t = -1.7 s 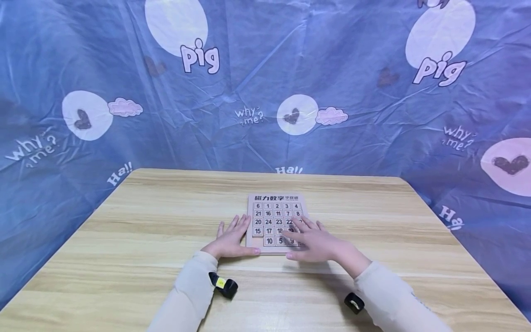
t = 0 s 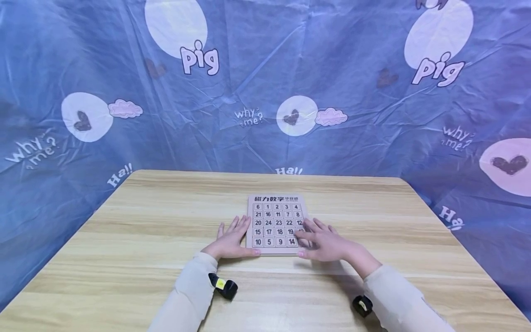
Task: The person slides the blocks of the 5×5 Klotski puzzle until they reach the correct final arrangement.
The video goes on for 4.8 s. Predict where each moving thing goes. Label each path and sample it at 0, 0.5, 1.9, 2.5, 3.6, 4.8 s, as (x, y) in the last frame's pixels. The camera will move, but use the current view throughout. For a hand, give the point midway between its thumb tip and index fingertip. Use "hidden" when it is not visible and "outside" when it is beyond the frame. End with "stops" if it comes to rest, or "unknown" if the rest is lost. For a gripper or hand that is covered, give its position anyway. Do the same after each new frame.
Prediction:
number tile 24: (268, 223) (268, 223) (268, 223) hidden (278, 223) (279, 222)

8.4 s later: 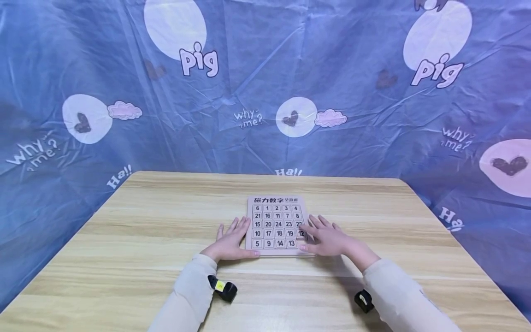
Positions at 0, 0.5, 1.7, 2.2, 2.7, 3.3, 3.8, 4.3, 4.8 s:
number tile 15: (257, 224) (257, 224) (257, 224) (257, 224) (258, 225) (263, 224) (268, 224) stops
right hand: (305, 238) (304, 235) (298, 240) (275, 235) (263, 236) (269, 237) (274, 237) unknown

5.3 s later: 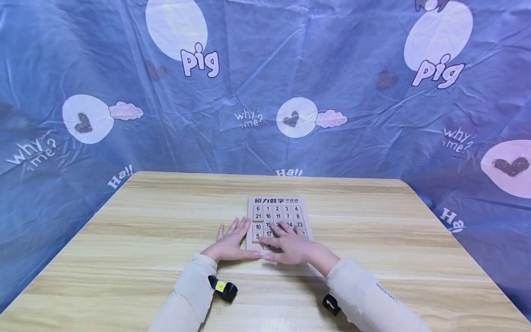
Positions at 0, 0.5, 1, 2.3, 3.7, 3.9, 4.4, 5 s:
number tile 9: (269, 244) (269, 244) (269, 244) hidden (258, 244) stops
number tile 14: (281, 244) (281, 244) (281, 244) hidden (270, 244) stops
number tile 13: (292, 244) (292, 244) (292, 244) hidden (281, 244) stops
number tile 12: (303, 244) (303, 244) (303, 244) hidden (292, 244) stops
number tile 22: (302, 233) (302, 233) (302, 233) (302, 233) hidden (303, 236) (304, 244) (304, 245)
right hand: (265, 250) (265, 247) (290, 246) unknown

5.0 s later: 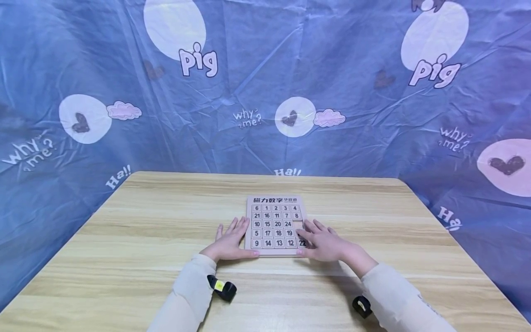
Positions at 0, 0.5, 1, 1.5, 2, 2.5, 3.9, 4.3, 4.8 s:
right hand: (301, 242) (274, 235) unknown

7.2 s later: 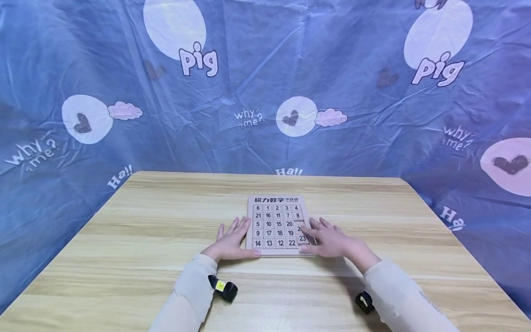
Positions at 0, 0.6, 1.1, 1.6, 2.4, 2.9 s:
right hand: (306, 239) (308, 244) (291, 236) (263, 235) unknown

